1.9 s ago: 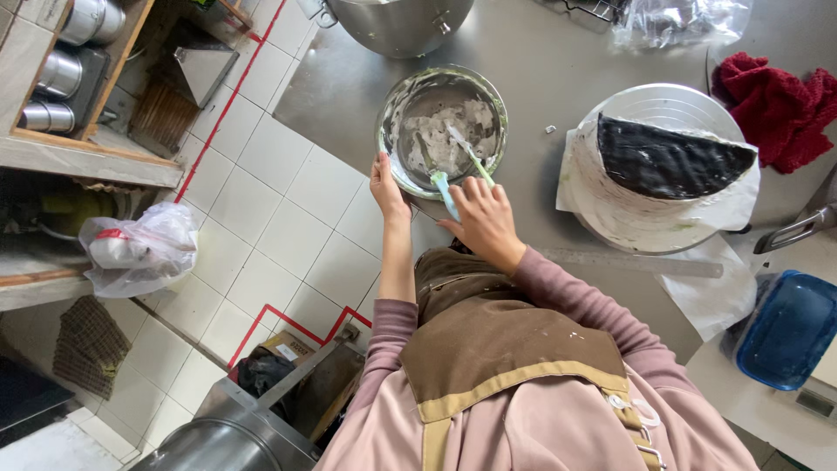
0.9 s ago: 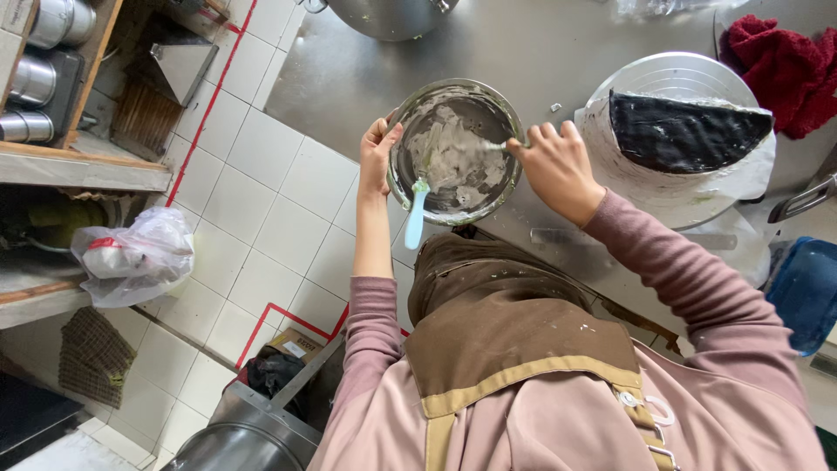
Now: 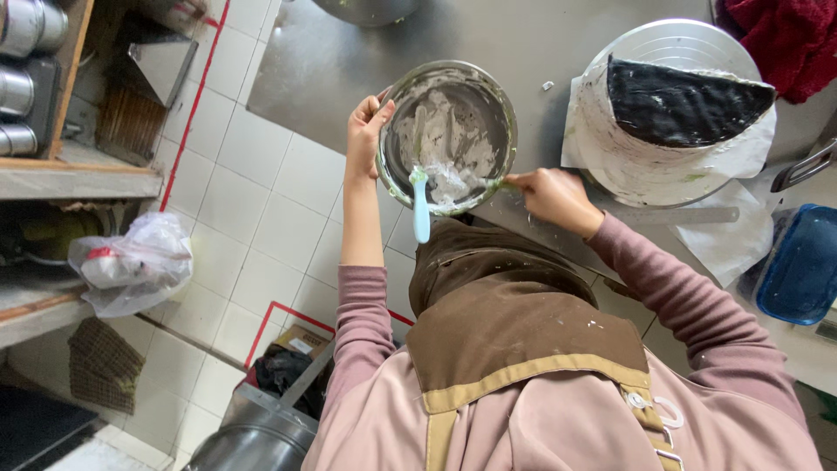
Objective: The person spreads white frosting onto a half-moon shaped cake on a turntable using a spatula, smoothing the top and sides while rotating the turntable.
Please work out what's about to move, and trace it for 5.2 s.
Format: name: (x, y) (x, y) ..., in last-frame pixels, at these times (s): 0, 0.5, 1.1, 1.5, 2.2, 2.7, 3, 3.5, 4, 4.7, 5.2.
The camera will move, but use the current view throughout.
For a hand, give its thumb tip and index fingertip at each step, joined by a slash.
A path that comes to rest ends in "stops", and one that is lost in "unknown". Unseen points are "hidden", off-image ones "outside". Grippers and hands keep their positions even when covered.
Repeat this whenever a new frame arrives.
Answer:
small steel frosting bowl: (446, 137) (449, 145) (454, 131) (459, 121) (464, 113) (465, 128) (469, 132) (473, 130) (483, 126) (466, 87) (466, 87)
green-handled spatula: (487, 183) (473, 216) (508, 166) (706, 124) (690, 122) (530, 137) (564, 129) stops
blue-handled offset spatula: (418, 181) (418, 181) (418, 181) (418, 181) (418, 181) (418, 181) (458, 179) (502, 161) (474, 198) (781, 157) (763, 127)
left hand: (388, 102)/(374, 122) (389, 108)/(375, 129) (383, 112)/(377, 126) (380, 113)/(377, 132) (380, 112)/(381, 121) (384, 135)/(384, 152) (389, 146)/(389, 167) (387, 143)/(388, 162) (398, 147)/(401, 169) (345, 130)/(350, 132) (560, 185)/(563, 176)
right hand: (532, 191)/(505, 180) (509, 227)/(492, 219) (529, 204)/(518, 189) (661, 187)/(680, 156) (648, 194)/(647, 167) (525, 173)/(522, 156) (471, 222)/(480, 200) (515, 187)/(517, 178) (489, 213)/(488, 212) (741, 181)/(747, 166) (749, 146)/(738, 132)

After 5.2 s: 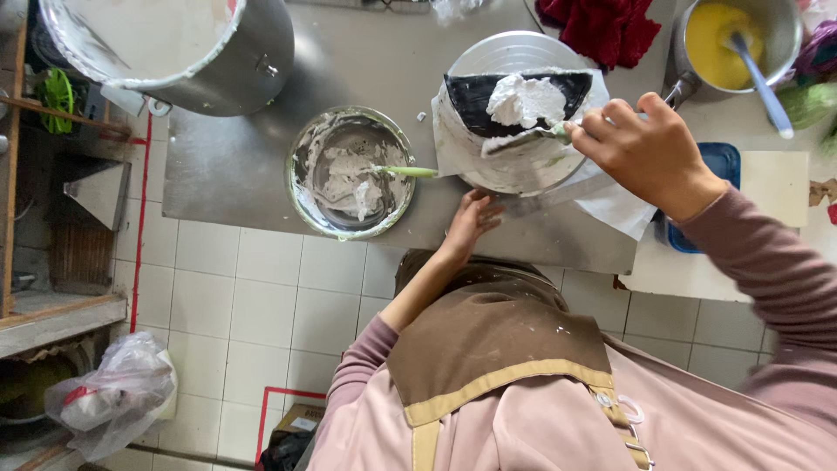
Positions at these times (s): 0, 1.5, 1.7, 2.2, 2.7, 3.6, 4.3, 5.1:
blue-handled offset spatula: (552, 133) (543, 146) (581, 131) (565, 144) (560, 142) (570, 137) (563, 157) (553, 165)
half-moon cake on parchment: (517, 107) (532, 90) (535, 88) (536, 83) (532, 82) (530, 90) stops
round metal cake turntable: (515, 114) (529, 97) (532, 98) (536, 91) stops
left hand: (481, 199)/(483, 189) (419, 177)/(456, 179) (424, 175)/(462, 170) (422, 171)/(463, 163) (427, 173)/(463, 168) (434, 182)/(480, 180) stops
right hand: (593, 134)/(581, 125) (561, 166)/(567, 164) (584, 156)/(590, 158) (582, 157)/(591, 155) (573, 168)/(578, 166) (578, 168)/(585, 167) (571, 187)/(578, 184) (563, 195)/(569, 186)

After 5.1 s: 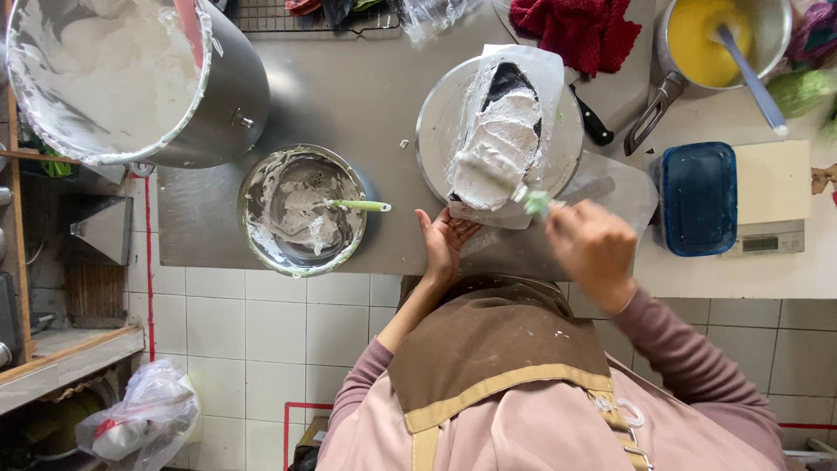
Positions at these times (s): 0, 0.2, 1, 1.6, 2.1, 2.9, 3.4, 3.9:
blue-handled offset spatula: (531, 199) (547, 184) (544, 175) (520, 176) (564, 139) (582, 130) (579, 139) (496, 189)
half-moon cake on parchment: (497, 141) (495, 144) (488, 143) (488, 139) (485, 144) (482, 143) (480, 144) (486, 133)
left hand: (415, 212)/(466, 201) (409, 210)/(459, 197) (382, 203)/(421, 178) (393, 207)/(431, 184) (384, 203)/(423, 181) (379, 201)/(415, 180) (380, 204)/(418, 183) (387, 205)/(428, 185)
right hand: (547, 222)/(553, 213) (563, 203)/(571, 200) (565, 187)/(575, 182) (537, 195)/(544, 189) (575, 162)/(587, 162) (599, 147)/(610, 144) (590, 152)/(603, 149) (515, 198)/(523, 199)

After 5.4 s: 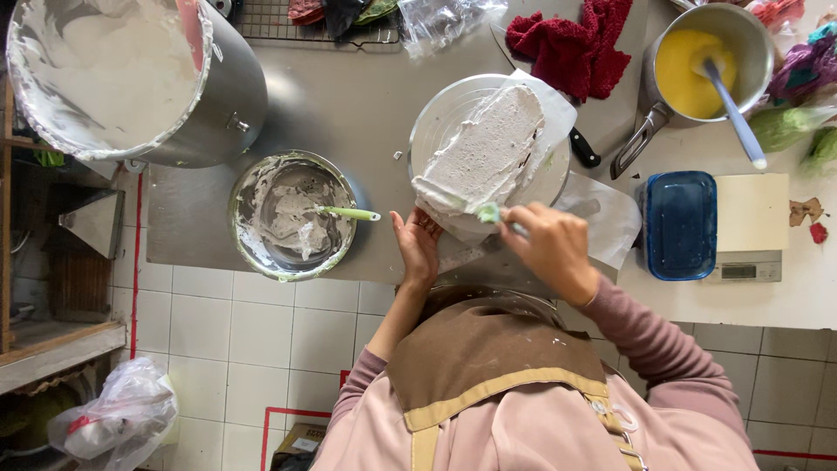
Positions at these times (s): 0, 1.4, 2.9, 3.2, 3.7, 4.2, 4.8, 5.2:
blue-handled offset spatula: (484, 211) (552, 174) (524, 175) (506, 193) (547, 75) (496, 41) (487, 84) (465, 124)
left hand: (389, 213)/(432, 196) (375, 199)/(412, 177) (392, 211)/(430, 193) (396, 213)/(437, 200) (402, 216)/(442, 203) (409, 217)/(456, 206) (403, 218)/(445, 202) (394, 215)/(438, 197)
right hand: (503, 220)/(512, 219) (569, 187)/(578, 184) (540, 186)/(552, 186) (525, 205)/(537, 210) (580, 95)/(588, 78) (522, 17)/(526, 12) (503, 63)/(502, 57) (483, 98)/(483, 96)

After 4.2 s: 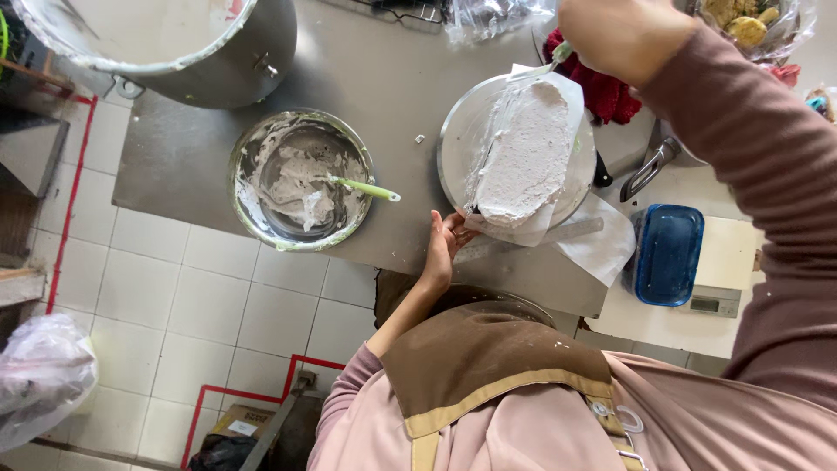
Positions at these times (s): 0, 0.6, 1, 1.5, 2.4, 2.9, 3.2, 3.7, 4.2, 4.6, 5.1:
blue-handled offset spatula: (557, 56) (541, 95) (516, 129) (475, 176) (607, 183) (598, 189) (603, 191) (616, 167) (620, 177) (617, 173) (601, 181)
half-moon cake on parchment: (526, 148) (526, 159) (521, 172) (519, 192) (522, 162) stops
left hand: (432, 212)/(475, 210) (426, 212)/(465, 204) (417, 207)/(458, 198) (413, 206)/(458, 196) (405, 197)/(436, 178) (417, 207)/(457, 197) (419, 208)/(458, 198) (417, 207)/(455, 196) stops
right hand: (588, 39)/(592, 36) (562, 79)/(561, 73) (540, 107)/(541, 105) (501, 160)/(505, 155) (625, 200)/(629, 199) (611, 208)/(618, 210) (611, 207)/(620, 204) (626, 185)/(639, 184) (632, 195)/(642, 195) (625, 187)/(636, 194) (612, 198)/(621, 197)

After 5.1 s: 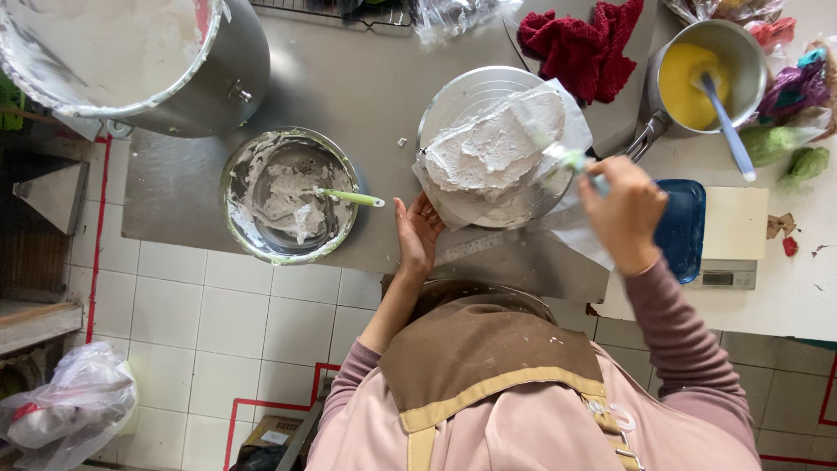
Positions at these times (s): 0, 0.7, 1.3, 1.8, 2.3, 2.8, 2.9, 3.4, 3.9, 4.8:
blue-handled offset spatula: (570, 158) (486, 189) (484, 138) (433, 98) hidden hidden hidden hidden (417, 119) hidden
half-moon cake on parchment: (496, 144) (497, 144) (486, 149) (493, 142) (487, 156) (491, 178) (489, 183) (512, 127) (504, 141) (494, 170)
right hand: (583, 175)/(592, 173) (507, 209)/(514, 207) (511, 152)/(506, 133) (466, 73)/(471, 75) (438, 111)/(443, 110) (443, 137)/(447, 132) (443, 140)/(450, 136) (456, 158)/(465, 152) (442, 81)/(454, 81) (444, 136)/(453, 133)

